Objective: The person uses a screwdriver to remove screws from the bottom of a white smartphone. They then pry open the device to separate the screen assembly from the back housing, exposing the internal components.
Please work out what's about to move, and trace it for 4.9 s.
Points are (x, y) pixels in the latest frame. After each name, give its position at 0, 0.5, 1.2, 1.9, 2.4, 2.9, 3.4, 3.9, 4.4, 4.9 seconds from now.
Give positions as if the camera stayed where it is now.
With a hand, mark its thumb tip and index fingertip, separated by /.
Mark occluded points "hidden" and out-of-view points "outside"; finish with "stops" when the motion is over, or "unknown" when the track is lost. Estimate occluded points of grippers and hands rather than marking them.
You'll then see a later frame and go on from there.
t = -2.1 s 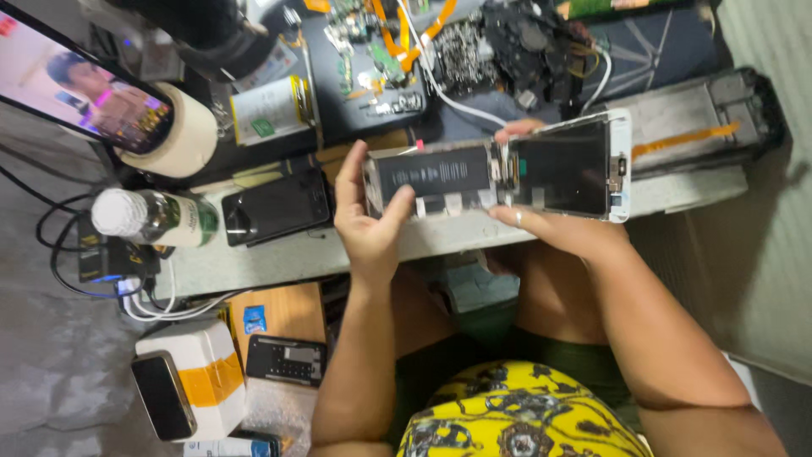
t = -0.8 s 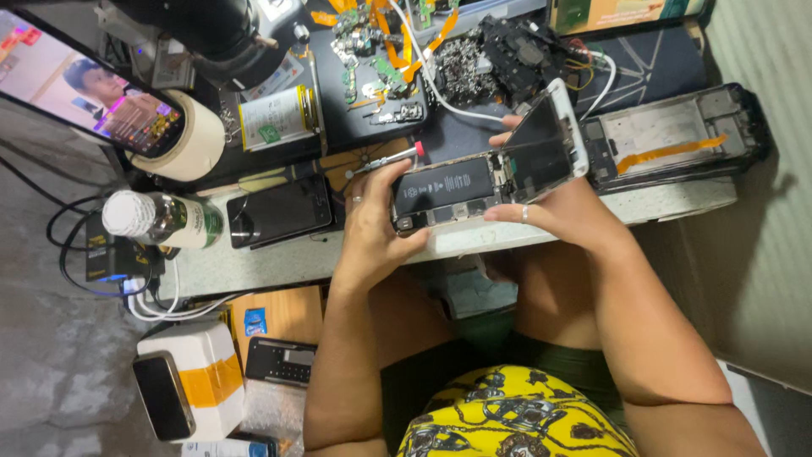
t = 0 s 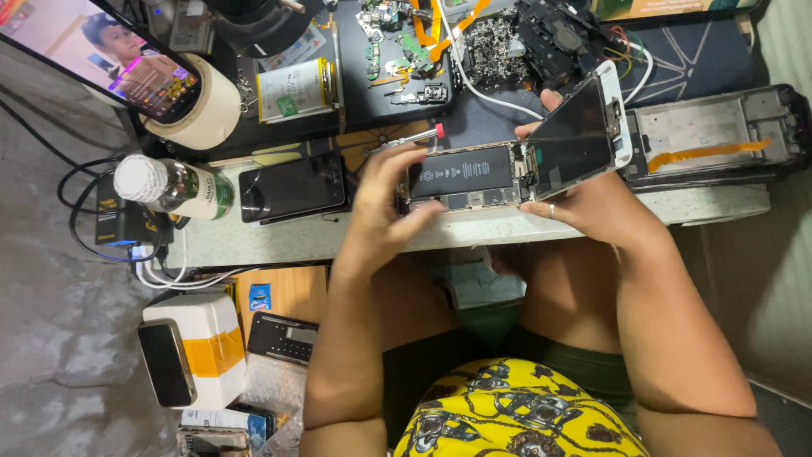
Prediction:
opened white smartphone: (518, 169) (508, 173) (510, 169) (505, 156) stops
silver screwdriver with red cap: (411, 138) (417, 147) (412, 133) (427, 86) (500, 125) (501, 136) stops
left hand: (430, 202)/(415, 150) (383, 159)/(392, 145) (395, 139)/(390, 114) (452, 123)/(383, 56) (502, 157)/(496, 95) (502, 161)/(509, 107) (501, 162)/(513, 110) (500, 165)/(516, 111) (500, 166)/(518, 112) (507, 163)/(513, 109)
right hand: (520, 213)/(538, 105) (514, 213)/(533, 109) (513, 208)/(523, 122) (508, 200)/(523, 105) (507, 201)/(536, 90) (507, 202)/(526, 103) (506, 203)/(528, 100) (506, 202)/(526, 102) (506, 203)/(528, 101) (507, 202)/(516, 113)

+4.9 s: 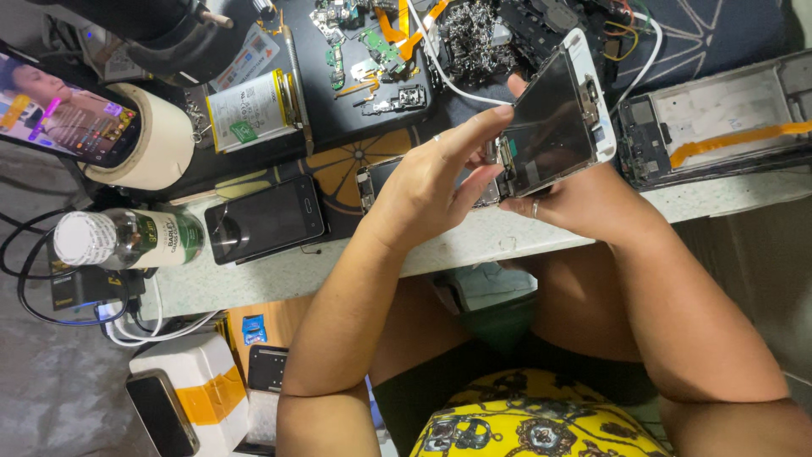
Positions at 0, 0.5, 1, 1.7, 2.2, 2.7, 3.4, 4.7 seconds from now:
silver screwdriver with red cap: (488, 150) (492, 152) (493, 151) (496, 156) (496, 154) (494, 155) (482, 132) (322, 106)
left hand: (498, 171)/(497, 114) (501, 170)/(506, 111) (488, 168)/(505, 119) (501, 162)/(510, 122) (499, 164)/(513, 119) (498, 168)/(513, 118) (490, 158)/(465, 85) (395, 140)/(364, 105)
right hand: (503, 210)/(505, 111) (499, 210)/(516, 92) (496, 211)/(516, 88) (499, 210)/(507, 98) (499, 211)/(505, 100) (498, 209)/(504, 102) (497, 211)/(514, 89) (498, 217)/(496, 122)

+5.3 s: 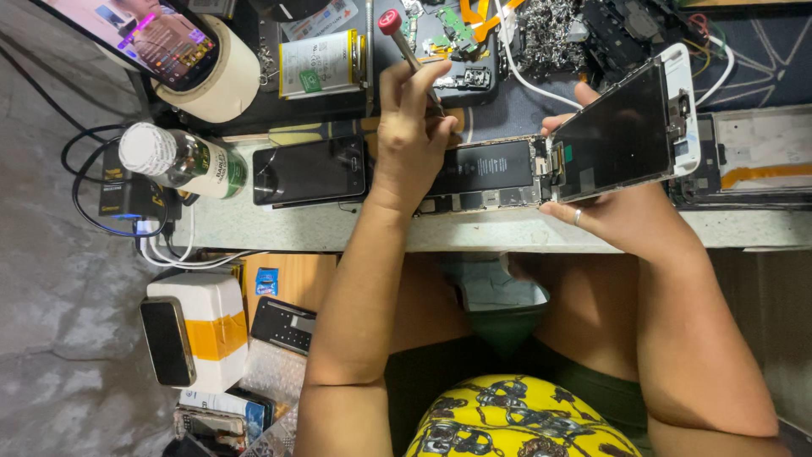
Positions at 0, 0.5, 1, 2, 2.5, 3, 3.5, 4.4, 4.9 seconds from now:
silver screwdriver with red cap: (414, 63) (415, 66) (403, 81) (408, 130) (411, 128) (421, 116) (470, 77) (538, 141) (546, 151)
left hand: (451, 119)/(447, 66) (451, 113)/(448, 66) (438, 99)/(421, 58) (410, 124)/(396, 108) (410, 124)/(402, 122) (418, 104)/(371, 72) (482, 76)/(429, 33) (544, 157)/(530, 118) (552, 166)/(543, 137)
right hand: (542, 210)/(561, 116) (544, 210)/(559, 125) (544, 210)/(567, 112) (540, 213)/(565, 108) (541, 212)/(570, 103) (543, 210)/(579, 95) stops

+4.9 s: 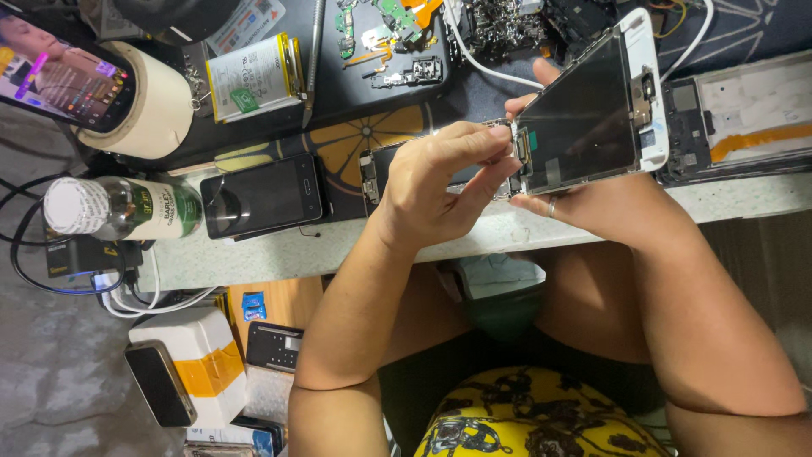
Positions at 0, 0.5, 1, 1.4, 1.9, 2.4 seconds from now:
silver screwdriver with red cap: (504, 147) (514, 156) (517, 159) (517, 162) (500, 141) (497, 146)
left hand: (514, 161)/(495, 135) (517, 173)/(517, 144) (512, 178)/(523, 146) (512, 170)/(526, 141) (509, 154)/(495, 116) (503, 155)/(492, 124)
right hand: (510, 212)/(539, 70) (512, 210)/(538, 72) (512, 208)/(534, 80) (510, 207)/(540, 74) (513, 206)/(516, 113) (511, 208)/(534, 76)

